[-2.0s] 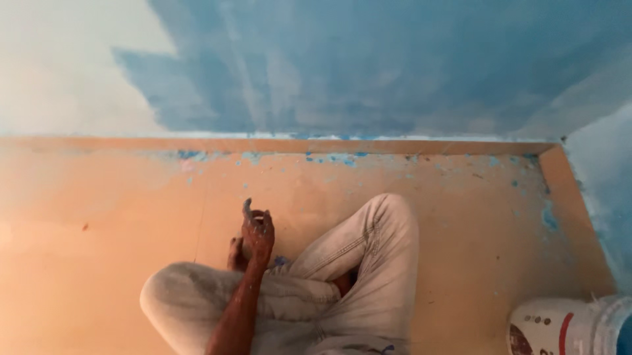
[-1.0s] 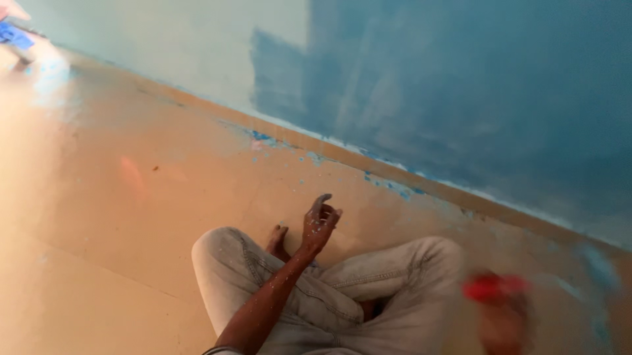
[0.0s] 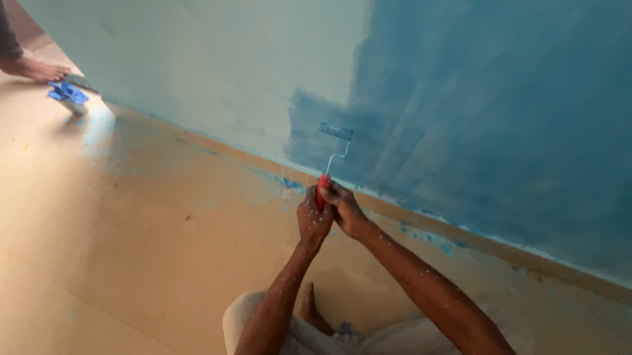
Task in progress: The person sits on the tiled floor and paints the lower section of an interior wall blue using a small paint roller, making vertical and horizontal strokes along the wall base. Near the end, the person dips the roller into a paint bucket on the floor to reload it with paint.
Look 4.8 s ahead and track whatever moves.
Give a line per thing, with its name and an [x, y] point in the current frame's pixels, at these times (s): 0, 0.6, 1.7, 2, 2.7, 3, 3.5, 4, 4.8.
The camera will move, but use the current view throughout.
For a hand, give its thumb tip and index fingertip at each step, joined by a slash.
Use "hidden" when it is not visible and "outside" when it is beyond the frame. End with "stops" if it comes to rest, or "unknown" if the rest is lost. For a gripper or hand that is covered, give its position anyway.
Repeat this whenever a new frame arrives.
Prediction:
small paint roller with red handle: [331, 164] [326, 155] [348, 153] [324, 74] [329, 54] [320, 88] [341, 36] [344, 129] [335, 79]
left hand: [330, 194]/[323, 186] [326, 183]/[321, 171] [355, 179]/[354, 170] [339, 114]/[341, 114] [332, 97]/[332, 96] [315, 124]/[317, 118] [330, 85]/[327, 77] [344, 157]/[345, 149] [331, 110]/[333, 109]
right hand: [321, 187]/[316, 181] [313, 177]/[314, 171] [342, 177]/[346, 169] [325, 114]/[332, 108] [318, 96]/[325, 93] [305, 121]/[312, 124] [321, 83]/[323, 90] [332, 155]/[337, 151] [319, 107]/[326, 111]

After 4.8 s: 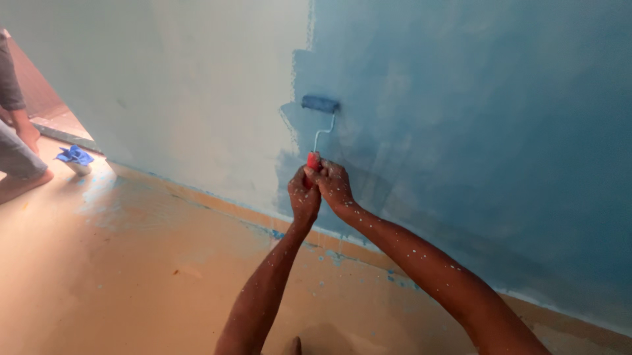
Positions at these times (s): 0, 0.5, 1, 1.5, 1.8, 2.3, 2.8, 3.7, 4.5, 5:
small paint roller with red handle: [317, 139] [307, 3] [308, 53] [293, 76] [285, 88] [300, 54] [303, 63] hidden [292, 186] [300, 189]
left hand: [314, 165]/[317, 165] outside/[320, 23] [303, 93]/[309, 97] outside/[316, 11] [280, 123]/[282, 132] [297, 105]/[300, 104] [303, 105]/[305, 111] outside/[296, 1] [291, 209]/[293, 207] [299, 211]/[300, 211]
right hand: [304, 163]/[312, 166] outside [295, 95]/[305, 101] unknown

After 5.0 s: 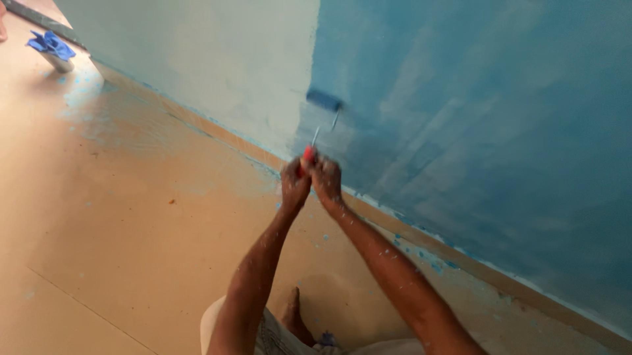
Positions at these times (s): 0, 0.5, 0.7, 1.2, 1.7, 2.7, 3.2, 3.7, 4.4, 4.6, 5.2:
small paint roller with red handle: [317, 132] [348, 42] [345, 83] [369, 52] [346, 180] [350, 131] [383, 173] [373, 147] [354, 133] [329, 119] [329, 106]
left hand: [312, 157]/[313, 158] [336, 102]/[339, 97] [339, 129]/[339, 122] [360, 107]/[357, 102] [349, 197]/[346, 196] [353, 157]/[369, 166] [387, 192]/[399, 195] [382, 165]/[397, 162] [373, 150]/[385, 150] [350, 139]/[363, 138] [352, 128]/[364, 127]
right hand: [298, 153]/[309, 163] [324, 89]/[331, 102] [326, 122]/[333, 132] [345, 98]/[348, 103] [328, 190]/[333, 191] [350, 166]/[362, 168] [381, 197]/[393, 197] [379, 171]/[391, 168] [364, 156]/[379, 155] [342, 137]/[359, 141] [343, 127]/[363, 130]

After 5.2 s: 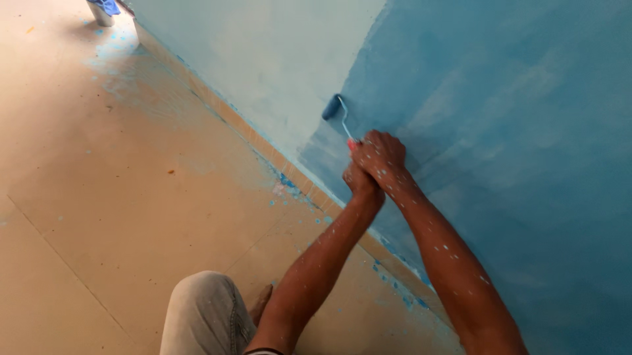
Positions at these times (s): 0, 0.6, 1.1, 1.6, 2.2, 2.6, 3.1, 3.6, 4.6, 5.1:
small paint roller with red handle: [344, 124] [358, 154] [319, 182] [327, 173] [332, 185] [324, 204] [328, 205] [337, 209] [365, 211] [349, 228]
left hand: [359, 150]/[370, 151] [362, 183]/[370, 184] [311, 205]/[315, 194] [314, 199]/[317, 187] [317, 209]/[319, 200] [313, 224]/[313, 216] [317, 226]/[319, 216] [331, 225]/[332, 219] [348, 234]/[349, 225] [335, 250]/[336, 239]
right hand: [352, 147]/[368, 154] [348, 180]/[362, 180] [298, 188]/[301, 187] [303, 185]/[305, 187] [309, 198]/[310, 196] [304, 213]/[305, 214] [309, 214]/[309, 218] [318, 216]/[319, 216] [342, 224]/[343, 220] [329, 240]/[329, 238]

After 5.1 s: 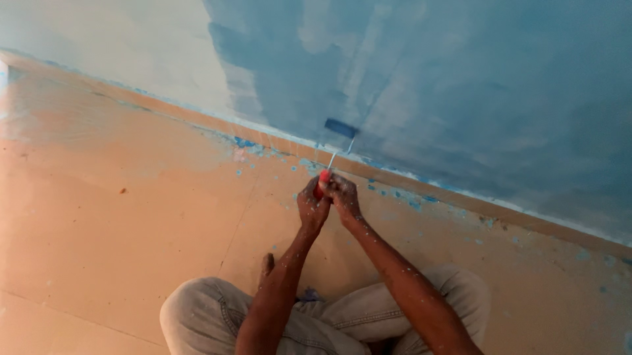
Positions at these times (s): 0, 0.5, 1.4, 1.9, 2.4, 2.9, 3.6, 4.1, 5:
small paint roller with red handle: [334, 158] [327, 166] [257, 151] [258, 131] [257, 98] [264, 144] [251, 144] [246, 145] [252, 107]
left hand: [328, 186]/[326, 174] [323, 184]/[325, 182] [251, 177]/[254, 173] [253, 160]/[257, 155] [249, 144]/[255, 137] [261, 168]/[259, 165] [247, 172]/[251, 170] [237, 163]/[244, 165] [244, 149]/[248, 147]
right hand: [318, 178]/[318, 176] [312, 186]/[313, 185] [241, 167]/[241, 169] [242, 153]/[243, 150] [243, 132]/[244, 130] [252, 162]/[254, 163] [237, 165]/[237, 165] [229, 162]/[230, 164] [239, 140]/[241, 143]

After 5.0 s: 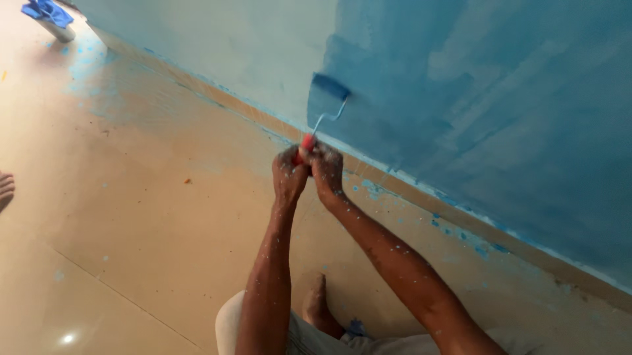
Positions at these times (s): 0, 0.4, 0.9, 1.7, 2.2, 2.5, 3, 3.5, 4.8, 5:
small paint roller with red handle: [321, 118] [311, 151] [308, 145] [317, 101] [321, 93] [322, 115] [323, 111] [336, 91] [383, 242] [393, 270]
left hand: [305, 159]/[309, 157] [298, 175]/[302, 172] [299, 166]/[301, 169] [303, 143]/[310, 144] [307, 136]/[313, 137] [310, 143]/[317, 141] [315, 131]/[318, 140] [323, 122]/[330, 128] [393, 294]/[381, 279] [407, 328]/[390, 302]
right hand: [301, 150]/[302, 152] [292, 170]/[292, 171] [292, 161]/[292, 163] [300, 136]/[303, 136] [303, 128]/[305, 127] [302, 138]/[304, 137] [307, 126]/[308, 127] [315, 121]/[316, 119] [296, 287]/[309, 280] [302, 297]/[313, 289]

